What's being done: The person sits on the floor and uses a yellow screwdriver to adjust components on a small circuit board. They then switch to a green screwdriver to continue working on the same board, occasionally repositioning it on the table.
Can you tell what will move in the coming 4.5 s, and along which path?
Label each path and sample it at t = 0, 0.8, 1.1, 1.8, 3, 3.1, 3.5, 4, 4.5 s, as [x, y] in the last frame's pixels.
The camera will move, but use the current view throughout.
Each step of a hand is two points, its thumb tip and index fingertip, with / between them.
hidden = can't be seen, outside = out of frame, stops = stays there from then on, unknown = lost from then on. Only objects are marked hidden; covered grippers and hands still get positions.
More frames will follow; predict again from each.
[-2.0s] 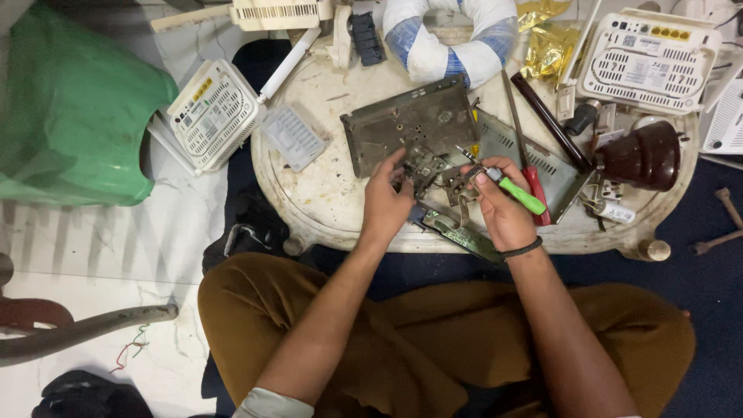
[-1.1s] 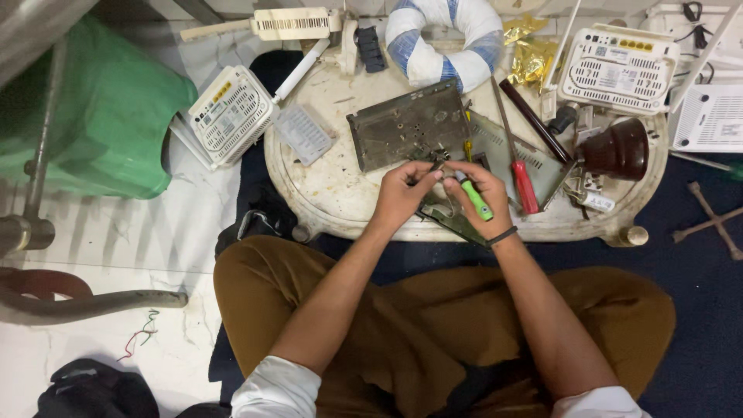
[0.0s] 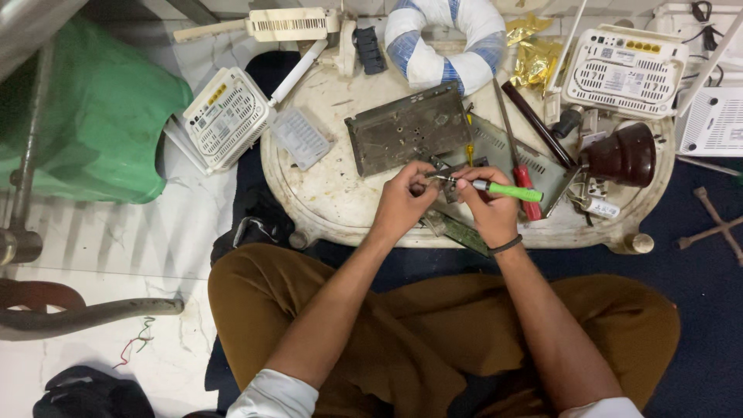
green-handled screwdriver: [499, 189] [497, 195] [489, 197] [487, 203] [498, 194] [508, 190] [482, 182] [463, 183] [468, 176]
left hand: [436, 187]/[434, 172] [432, 184]/[436, 185] [435, 184]/[440, 186] [435, 184]/[437, 185] [436, 178]/[443, 174] [436, 177]/[444, 171] [438, 180]/[438, 167] [429, 182]/[434, 156] [431, 188]/[446, 161]
right hand: [461, 183]/[467, 178] [458, 185]/[461, 178] [455, 186]/[457, 179] [452, 191]/[454, 183] [463, 182]/[466, 176] [473, 177]/[476, 171] [462, 173]/[451, 174] [443, 190]/[446, 174] [444, 190]/[450, 176]

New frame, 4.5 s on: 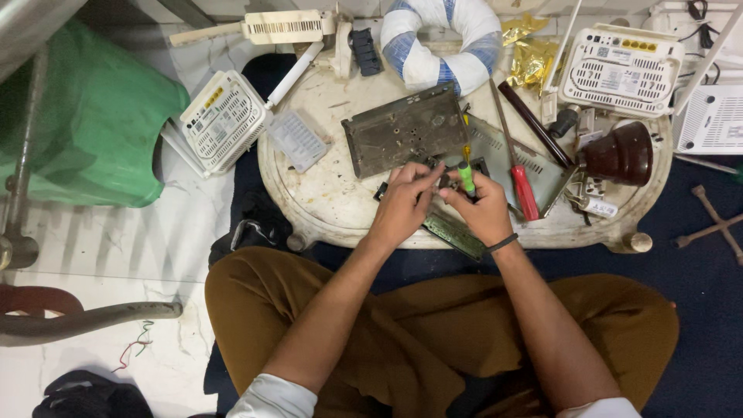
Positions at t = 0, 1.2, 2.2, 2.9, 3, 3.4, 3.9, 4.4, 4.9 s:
green-handled screwdriver: [467, 179] [473, 172] [457, 175] [477, 178] [478, 178] [504, 164] [476, 171] [465, 172] [505, 163]
left hand: [430, 191]/[445, 164] [441, 190]/[440, 178] [437, 186]/[442, 177] [419, 178]/[427, 165] [418, 185]/[428, 163] [423, 173]/[431, 163] [432, 189]/[441, 179] [430, 182]/[438, 173] [433, 192]/[443, 178]
right hand: [443, 193]/[449, 179] [448, 187]/[455, 169] [454, 192]/[450, 173] [458, 186]/[462, 183] [459, 185]/[461, 182] [495, 162]/[463, 173] [455, 186]/[447, 176] [448, 190]/[444, 174] [496, 166]/[468, 166]

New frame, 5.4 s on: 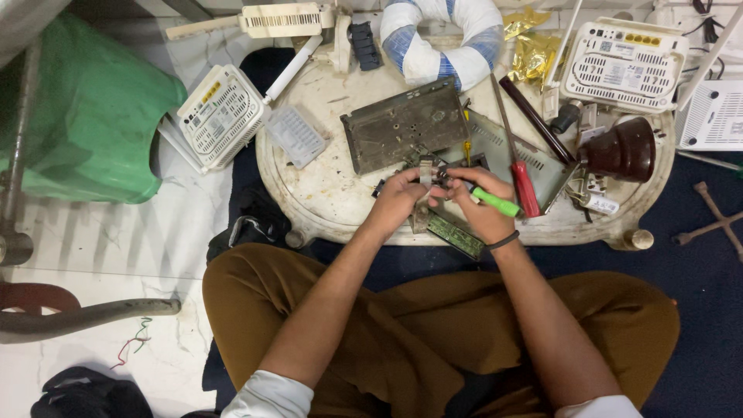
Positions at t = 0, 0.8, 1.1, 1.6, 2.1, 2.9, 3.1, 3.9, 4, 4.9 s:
green-handled screwdriver: [485, 196] [466, 209] [464, 212] [470, 209] [468, 209] [469, 210] [469, 209] [470, 209] [475, 208] [489, 190]
long green circuit board panel with ribbon cable: [442, 226] [439, 225] [439, 225] [439, 225] [439, 225] [439, 225] [439, 225] [439, 225] [440, 225] [427, 226]
left hand: [427, 187]/[442, 177] [426, 187]/[441, 182] [424, 186]/[438, 168] [429, 188]/[441, 183] [428, 185]/[441, 173] [427, 186]/[439, 179] [425, 185]/[439, 176] [426, 177]/[440, 183] stops
right hand: [455, 183]/[453, 173] [442, 195]/[437, 180] [440, 204]/[431, 190] [444, 195]/[439, 182] [442, 197]/[437, 187] [444, 197]/[438, 185] [444, 196]/[439, 184] [443, 193]/[439, 178] [447, 190]/[443, 177] [456, 177]/[451, 172]

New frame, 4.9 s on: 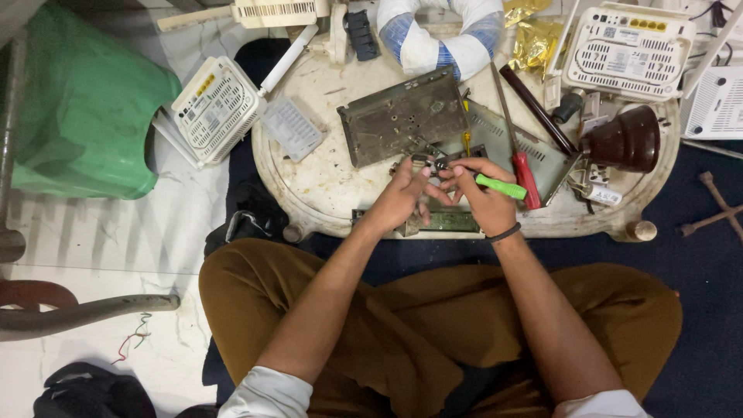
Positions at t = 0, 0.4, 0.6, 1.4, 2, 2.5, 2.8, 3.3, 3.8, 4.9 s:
green-handled screwdriver: [490, 183] [489, 184] [484, 185] [476, 197] stops
left hand: [428, 167]/[433, 160] [420, 167]/[439, 174] [422, 168]/[441, 176] [418, 170]/[437, 182] stops
right hand: [457, 170]/[452, 164] [455, 169]/[451, 167] [452, 173]/[448, 169] [444, 180]/[444, 172] [444, 181]/[445, 172] [448, 178]/[450, 169] [443, 184]/[444, 174] [444, 179]/[445, 168] stops

